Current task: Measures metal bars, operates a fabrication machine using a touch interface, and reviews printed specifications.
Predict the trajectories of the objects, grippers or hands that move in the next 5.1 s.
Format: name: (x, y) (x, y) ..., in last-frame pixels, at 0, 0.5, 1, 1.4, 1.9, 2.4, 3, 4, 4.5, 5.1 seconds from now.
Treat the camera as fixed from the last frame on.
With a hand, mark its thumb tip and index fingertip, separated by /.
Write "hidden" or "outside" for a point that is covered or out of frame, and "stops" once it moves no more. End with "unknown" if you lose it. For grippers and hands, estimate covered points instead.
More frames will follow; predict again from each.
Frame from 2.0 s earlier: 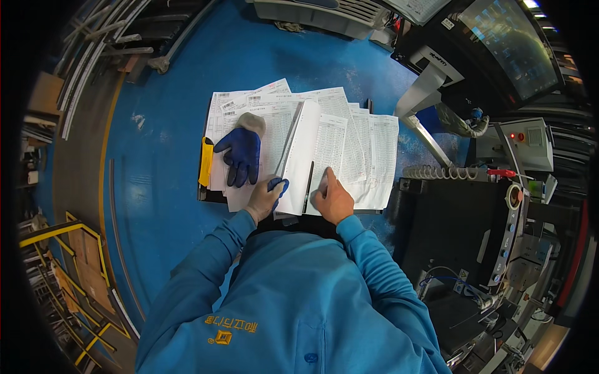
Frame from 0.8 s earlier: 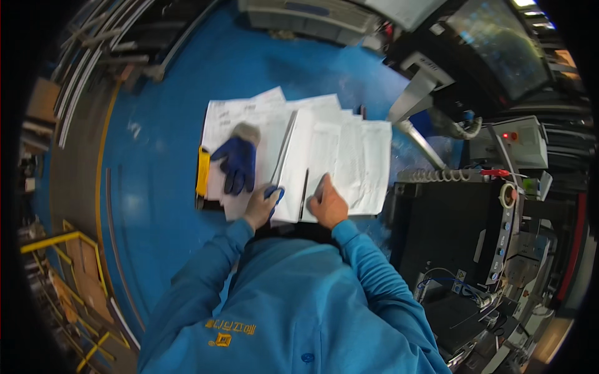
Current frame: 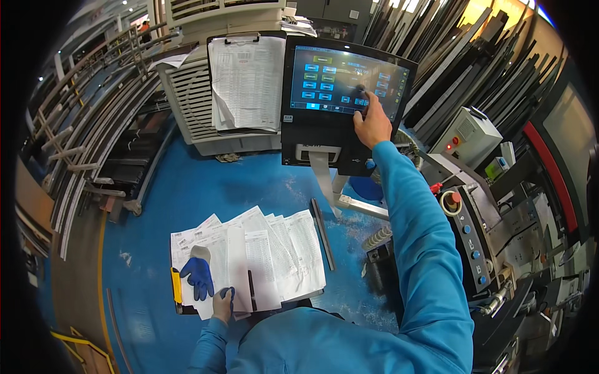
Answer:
right hand: (361, 115)/(368, 95) (363, 121)/(371, 101) (357, 121)/(365, 100) (358, 121)/(367, 101) (357, 121)/(365, 99) (359, 118)/(366, 97) (364, 113)/(370, 93) (369, 117)/(377, 96) (362, 119)/(369, 97) (350, 126)/(353, 103)

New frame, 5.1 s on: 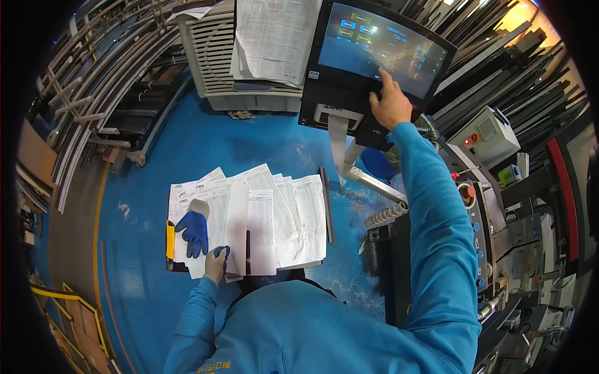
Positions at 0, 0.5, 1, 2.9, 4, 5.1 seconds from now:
bunch of printed specification pages: (235, 228) (235, 227) (235, 227) (236, 228) (235, 219) (276, 216)
left hand: (224, 251)/(227, 252) (225, 251)/(227, 252) (225, 251)/(226, 251) (224, 250)/(227, 252) (236, 241)/(235, 245) (216, 328)/(221, 328)
right hand: (377, 95)/(384, 72) (387, 87)/(398, 66) (370, 96)/(375, 74) (400, 91)/(411, 72) (305, 198)/(306, 187) (275, 243)/(271, 230)

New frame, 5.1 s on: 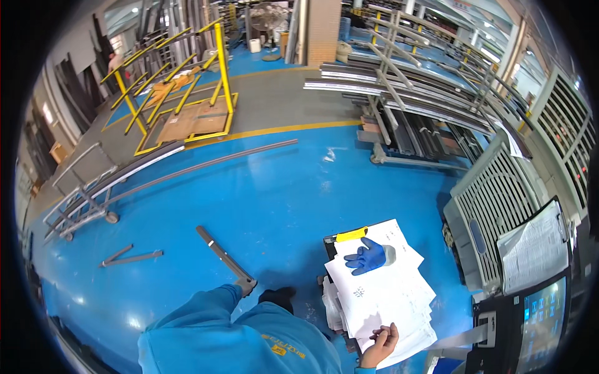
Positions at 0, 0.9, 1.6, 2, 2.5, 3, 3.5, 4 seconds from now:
left hand: (262, 280)/(261, 282) (280, 303)/(279, 299) (278, 354)/(278, 345) outside outside outside outside outside
right hand: (385, 334)/(393, 326) outside outside outside outside (169, 329)/(172, 328) (158, 331)/(162, 330) (127, 341)/(130, 340)

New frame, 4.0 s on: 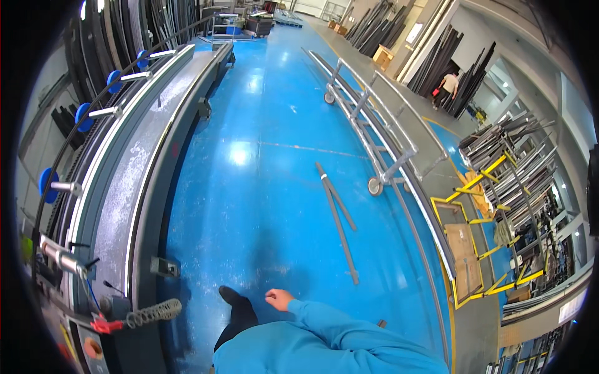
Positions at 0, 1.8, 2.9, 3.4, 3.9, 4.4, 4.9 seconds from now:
left hand: (202, 347)/(208, 348) (321, 364)/(318, 357) outside outside/(336, 371) (360, 373)/(354, 371) (357, 367)/(351, 368) (343, 372)/outside
right hand: (267, 297)/(267, 296) (204, 342)/(202, 340) outside outside outside outside (345, 364)/(356, 368)

